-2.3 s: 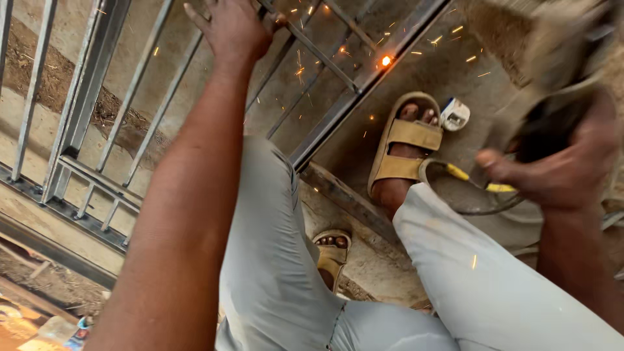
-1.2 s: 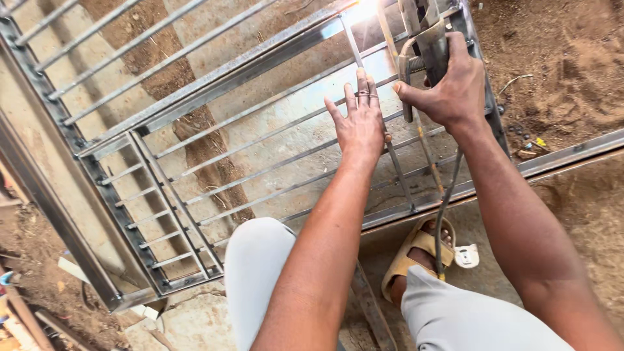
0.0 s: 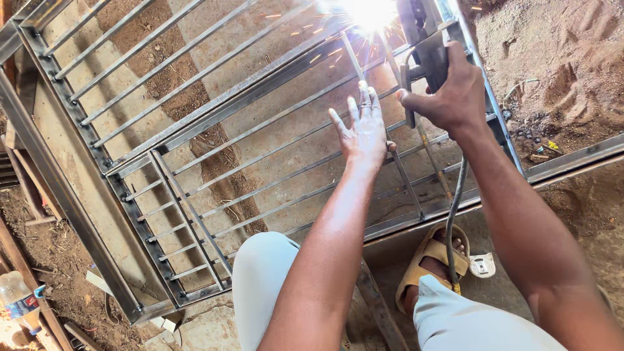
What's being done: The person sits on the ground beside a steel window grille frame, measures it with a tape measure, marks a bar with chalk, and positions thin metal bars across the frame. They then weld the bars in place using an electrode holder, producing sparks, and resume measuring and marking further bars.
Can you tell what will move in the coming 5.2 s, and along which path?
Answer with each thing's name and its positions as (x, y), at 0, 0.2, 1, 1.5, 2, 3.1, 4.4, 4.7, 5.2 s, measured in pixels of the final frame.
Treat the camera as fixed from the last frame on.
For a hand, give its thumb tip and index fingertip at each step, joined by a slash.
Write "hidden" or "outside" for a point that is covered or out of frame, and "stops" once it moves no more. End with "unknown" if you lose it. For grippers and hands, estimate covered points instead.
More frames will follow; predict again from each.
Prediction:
welding electrode holder: (429, 49) (428, 50) (549, 92) outside outside outside (623, 240) outside outside
white and blue tape measure: (482, 264) (482, 264) (482, 264) (482, 264) (482, 264) (470, 266) (417, 324) outside outside
left hand: (391, 150)/(369, 89) (388, 147)/(368, 87) (391, 147)/(367, 86) (389, 140)/(365, 78) (386, 152)/(362, 89) (413, 317)/(398, 279) (434, 334)/(415, 319) outside outside
right hand: (399, 95)/(435, 61) (397, 94)/(435, 59) (489, 126)/(548, 75) (608, 232)/outside (473, 277)/(502, 266) (470, 266)/(476, 255) (593, 233)/(613, 234) outside outside

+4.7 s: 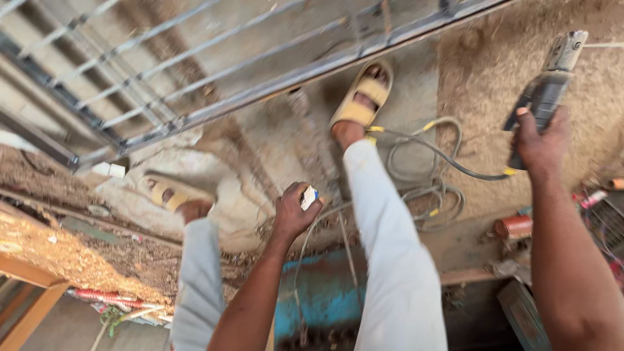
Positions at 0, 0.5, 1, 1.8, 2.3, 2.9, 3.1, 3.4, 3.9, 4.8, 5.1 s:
welding electrode holder: (544, 99) (461, 328) (298, 227) (290, 134) (259, 143) stops
white and blue tape measure: (309, 198) (101, 247) (65, 278) outside (87, 153) (114, 183) (129, 137) (197, 89) (268, 69) (249, 60) (250, 58)
left hand: (321, 200)/(309, 187) (130, 232)/(119, 217) (91, 263)/(92, 259) outside (102, 132)/(99, 112) (138, 134)/(139, 128) (146, 127)/(144, 122) (209, 82)/(202, 69) (272, 56)/(267, 52) (249, 44)/(246, 44) (251, 44)/(247, 45)
right hand: (520, 114)/(538, 114) (438, 319)/(467, 335) (297, 229)/(311, 229) (279, 128)/(303, 132) (221, 145)/(224, 135) (271, 197)/(276, 191) (300, 180)/(307, 175) (300, 163)/(309, 166) (292, 153)/(312, 162) (284, 157)/(302, 163) (284, 157)/(303, 163)

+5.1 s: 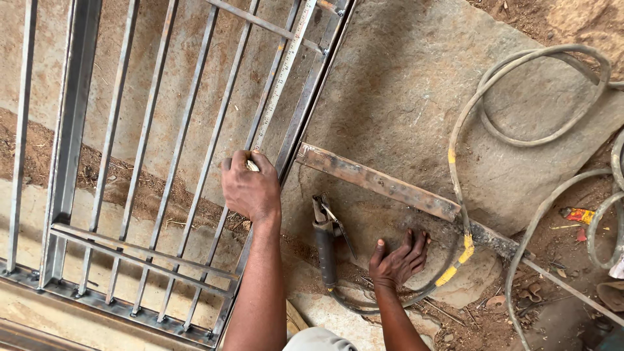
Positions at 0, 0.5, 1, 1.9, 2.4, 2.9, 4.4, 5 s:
white and blue tape measure: (252, 166) (240, 164) (203, 263) outside outside outside outside outside
thin steel bar: (138, 262) (138, 262) (138, 262) (195, 270) (197, 262) (174, 255) (135, 263) (160, 245)
left hand: (251, 156)/(249, 159) (244, 146)/(238, 147) unknown
right hand: (382, 237)/(411, 229) (392, 230)/(425, 225) (387, 230)/(408, 219) (233, 245)/(215, 234) (238, 241)/(219, 232) (229, 247)/(216, 235) (143, 258)/(165, 249) (158, 242)/(175, 232)

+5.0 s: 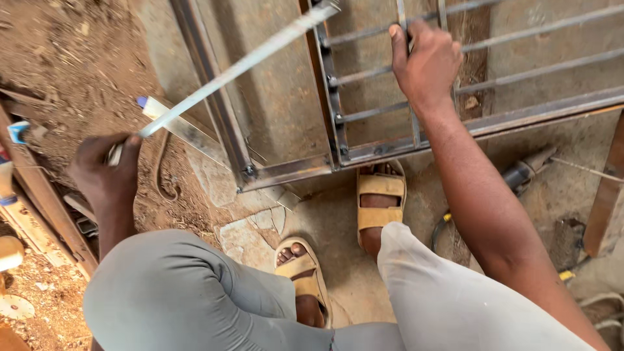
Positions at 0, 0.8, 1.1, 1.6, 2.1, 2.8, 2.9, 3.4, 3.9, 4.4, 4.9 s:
white and blue tape measure: (116, 154) (180, 167) (178, 159) (175, 156) (179, 162) (176, 161) (176, 162) (179, 163) (182, 163) (183, 149) (205, 143)
thin steel bar: (404, 34) (417, 114) (420, 114) (419, 115) (419, 111) (416, 115) (416, 115) (419, 106) (415, 97) (419, 94) (441, 82)
left hand: (134, 142)/(125, 139) (196, 158)/(193, 155) (195, 152)/(193, 147) (193, 147)/(191, 142) (196, 149)/(194, 147) (193, 154)/(193, 147) (192, 156)/(192, 148) (195, 155)/(194, 150) (199, 151)/(195, 147) (202, 137)/(195, 133) (216, 132)/(212, 128)
right hand: (396, 29)/(410, 40) (415, 154)/(422, 129) (417, 154)/(423, 136) (416, 155)/(423, 140) (422, 155)/(425, 138) (441, 137)/(442, 123) (443, 138)/(444, 125) (420, 149)/(427, 138) (415, 149)/(423, 137) (420, 144)/(428, 132) (440, 139)/(447, 127)

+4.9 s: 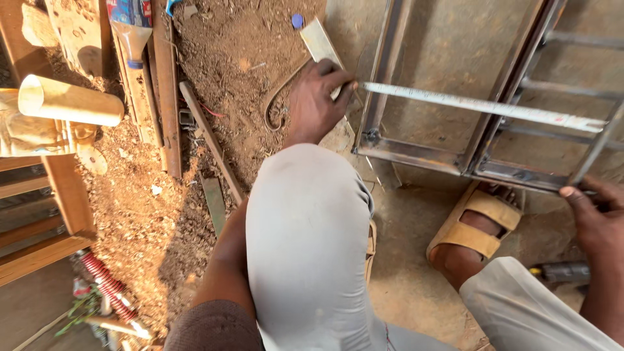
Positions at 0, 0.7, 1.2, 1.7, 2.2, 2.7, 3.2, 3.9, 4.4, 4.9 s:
white and blue tape measure: (337, 92) (328, 92) (322, 90) (316, 91) (313, 100) (308, 101) (303, 112) (306, 108) (308, 105) (310, 105)
thin steel bar: (605, 135) outside (614, 68) (594, 114) (584, 142) (578, 148) (587, 147) (587, 150) (581, 151) (581, 153)
left hand: (353, 85)/(352, 79) (347, 85)/(345, 79) (341, 84)/(340, 78) (337, 84)/(334, 79) (331, 92)/(332, 89) (328, 96)/(328, 89) (322, 104)/(322, 102) (326, 102)/(326, 97) (327, 97)/(326, 92) (329, 97)/(330, 92)
right hand: (564, 193)/(578, 184) (561, 169)/(573, 169) (548, 170)/(564, 170) (543, 189)/(562, 178) (548, 200)/(564, 201) (545, 203)/(561, 202) (544, 209)/(562, 208) (548, 211)/(560, 206) (543, 208)/(562, 202) (548, 211)/(560, 200)

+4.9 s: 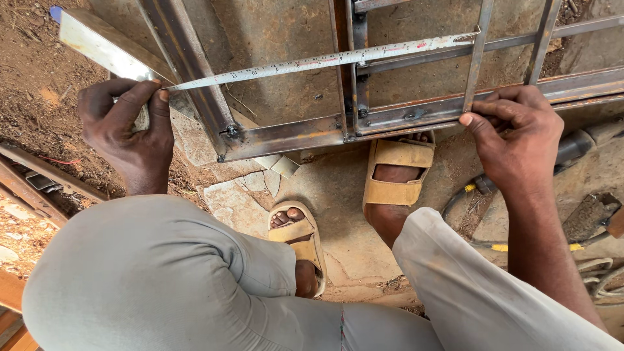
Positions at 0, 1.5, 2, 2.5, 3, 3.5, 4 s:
white and blue tape measure: (141, 115) (141, 106) (140, 106) (144, 106) (145, 107) (129, 107) (112, 119)
thin steel bar: (481, 41) (475, 38) (475, 38) (478, 28) (478, 36) (485, 6) outside
left hand: (164, 93)/(158, 87) (162, 88)/(155, 81) (162, 90)/(156, 82) (165, 88)/(159, 81) (165, 88)/(160, 83) (160, 92)/(119, 71) (103, 105)/(102, 106)
right hand: (464, 121)/(474, 105) (462, 111)/(471, 97) (463, 113)/(472, 101) (464, 111)/(473, 95) (463, 112)/(473, 97) (468, 111)/(478, 98) (472, 105)/(482, 97)

